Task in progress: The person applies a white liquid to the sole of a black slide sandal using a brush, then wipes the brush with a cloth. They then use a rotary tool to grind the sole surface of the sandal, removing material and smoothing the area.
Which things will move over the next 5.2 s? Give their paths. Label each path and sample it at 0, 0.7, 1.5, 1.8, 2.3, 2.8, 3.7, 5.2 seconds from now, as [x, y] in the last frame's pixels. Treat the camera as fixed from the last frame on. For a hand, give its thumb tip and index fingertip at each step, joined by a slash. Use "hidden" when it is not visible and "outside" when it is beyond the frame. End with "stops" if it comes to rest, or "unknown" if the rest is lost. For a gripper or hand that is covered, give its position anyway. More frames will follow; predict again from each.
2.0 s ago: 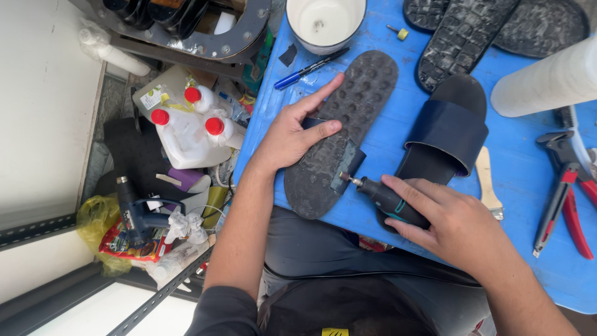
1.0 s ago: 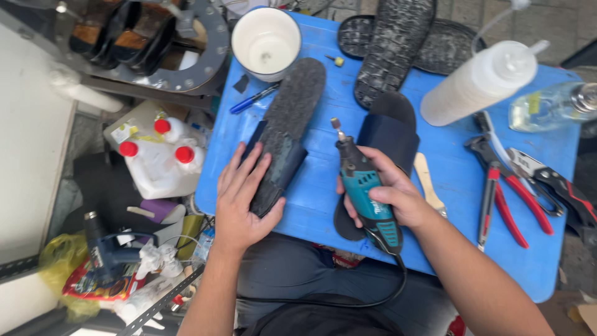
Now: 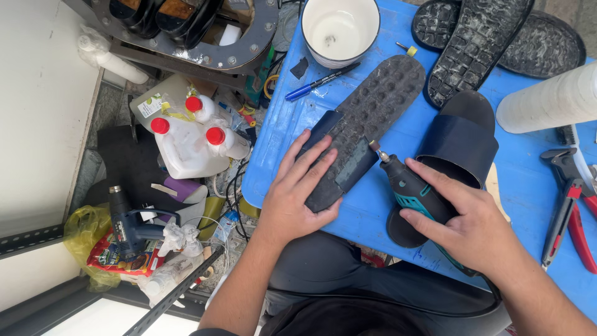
black slide sandal with worn, dimpled sole: [360, 131] [364, 132] [362, 129] [361, 129] [362, 130] [363, 128] [363, 127] [355, 115]
teal and black rotary tool: [424, 205] [426, 207] [422, 207] [418, 209] [411, 221] [409, 221] [403, 228] [421, 198]
left hand: [337, 200]/[336, 152] [338, 199]/[339, 154] [339, 198]/[338, 152] [337, 197]/[336, 152] [338, 196]/[336, 149] [338, 196]/[336, 147] [339, 195]/[335, 145] [358, 167]/[317, 126]
right hand: [405, 217]/[409, 162] [407, 219]/[408, 163] [403, 220]/[404, 165] [400, 225]/[398, 169] [390, 236]/[386, 180] [386, 238]/[382, 181] [383, 246]/[379, 188] [402, 215]/[409, 154]

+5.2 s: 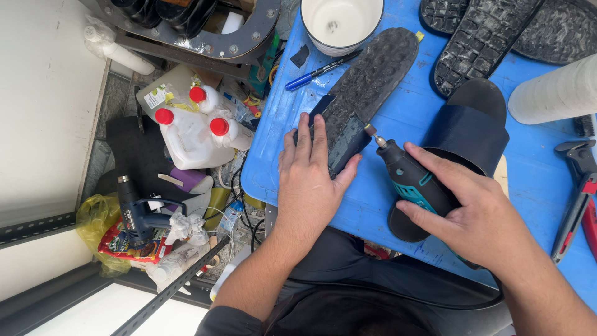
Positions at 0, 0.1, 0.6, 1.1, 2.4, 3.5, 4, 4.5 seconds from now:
teal and black rotary tool: [423, 193] [420, 190] [419, 186] [429, 182] [412, 200] [423, 190] stops
right hand: [402, 211]/[410, 147] [399, 207]/[405, 143] [400, 204]/[401, 140] [411, 201]/[416, 139] [394, 219]/[393, 157] [406, 207]/[407, 145] [401, 208]/[401, 147] [405, 208]/[408, 149]

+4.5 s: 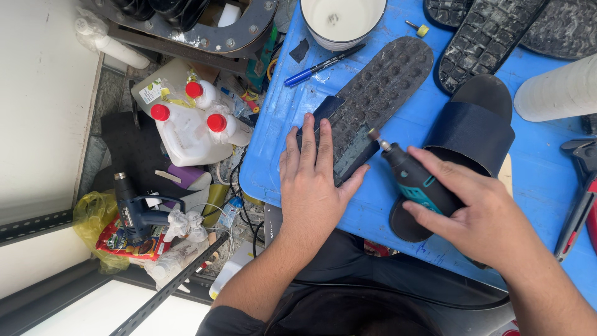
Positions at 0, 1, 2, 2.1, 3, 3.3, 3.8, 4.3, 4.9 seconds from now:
teal and black rotary tool: [427, 194] [424, 198] [415, 204] [423, 197] [414, 207] [414, 206] [412, 212] [433, 207] [423, 203]
left hand: [365, 172]/[323, 122] [359, 170]/[324, 120] [358, 170]/[324, 121] [358, 170]/[323, 121] [358, 171]/[324, 119] [358, 171]/[324, 120] [359, 173]/[323, 119] [335, 149]/[329, 118] [329, 142]/[332, 116]
right hand: [408, 211]/[411, 151] [405, 215]/[412, 155] [397, 221]/[400, 161] [404, 214]/[409, 154] [394, 226]/[395, 165] [394, 226]/[395, 165] [391, 233]/[390, 173] [412, 224]/[419, 166] [402, 221]/[404, 160]

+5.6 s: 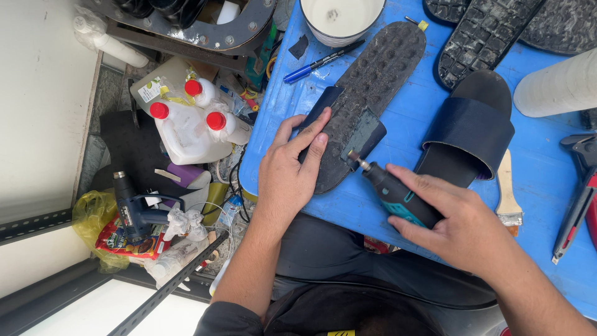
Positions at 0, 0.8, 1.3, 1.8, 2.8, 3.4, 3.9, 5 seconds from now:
black slide sandal with worn, dimpled sole: [361, 108] [363, 107] [364, 125] [357, 113] [363, 99] [363, 100] [366, 105] [274, 151]
teal and black rotary tool: [412, 205] [414, 207] [434, 166] [419, 166] [413, 196] [413, 197] [418, 190] [489, 198]
left hand: [326, 136]/[329, 112] [324, 135]/[328, 111] [317, 143]/[324, 122] [358, 193]/[324, 126] [350, 179]/[319, 108] [349, 180]/[294, 102] [348, 182]/[300, 105] [261, 51]/[260, 46]
right hand: [393, 226]/[390, 165] [398, 228]/[398, 166] [428, 179]/[423, 123] [412, 168]/[415, 115] [386, 210]/[394, 153] [385, 211]/[396, 155] [391, 200]/[407, 150] [500, 214]/[483, 153]

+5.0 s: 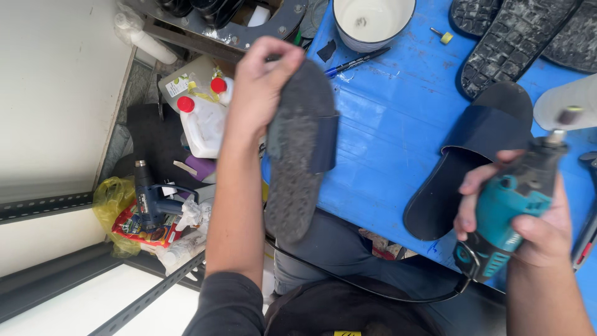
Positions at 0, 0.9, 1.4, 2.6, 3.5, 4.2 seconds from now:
black slide sandal with worn, dimpled sole: [300, 149] [363, 122] stops
teal and black rotary tool: [510, 207] [452, 195] [442, 191] [442, 192] [430, 197] [431, 198]
left hand: [299, 55]/[297, 51] [346, 187]/[330, 112] [345, 191]/[335, 118] [349, 189]/[333, 118] stops
right hand: [522, 222]/[506, 164] [430, 205]/[443, 149] [420, 202]/[429, 145] [415, 203]/[422, 148] [405, 209]/[410, 154] [403, 208]/[409, 153]

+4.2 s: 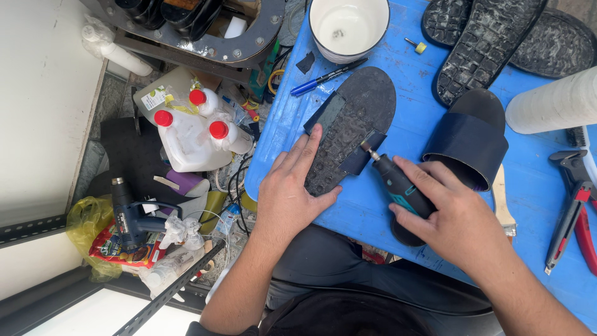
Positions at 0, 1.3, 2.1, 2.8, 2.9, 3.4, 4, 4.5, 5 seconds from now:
black slide sandal with worn, dimpled sole: [347, 133] [345, 132] [346, 131] [345, 129] [345, 128] [345, 127] [310, 171] stops
teal and black rotary tool: [415, 201] [411, 199] [413, 199] [405, 203] [405, 201] [416, 197] [448, 209] [435, 215] [439, 210]
left hand: [337, 192]/[316, 122] [340, 190]/[312, 125] [343, 189]/[313, 125] [343, 188]/[311, 124] [342, 188]/[312, 124] [344, 193]/[310, 127] outside outside outside
right hand: [389, 212]/[392, 157] [386, 214]/[385, 157] [386, 215]/[383, 160] [387, 219]/[376, 164] [385, 219]/[375, 164] [393, 216]/[384, 158] [443, 219]/[418, 158] [429, 225]/[401, 162] [431, 218]/[406, 157]

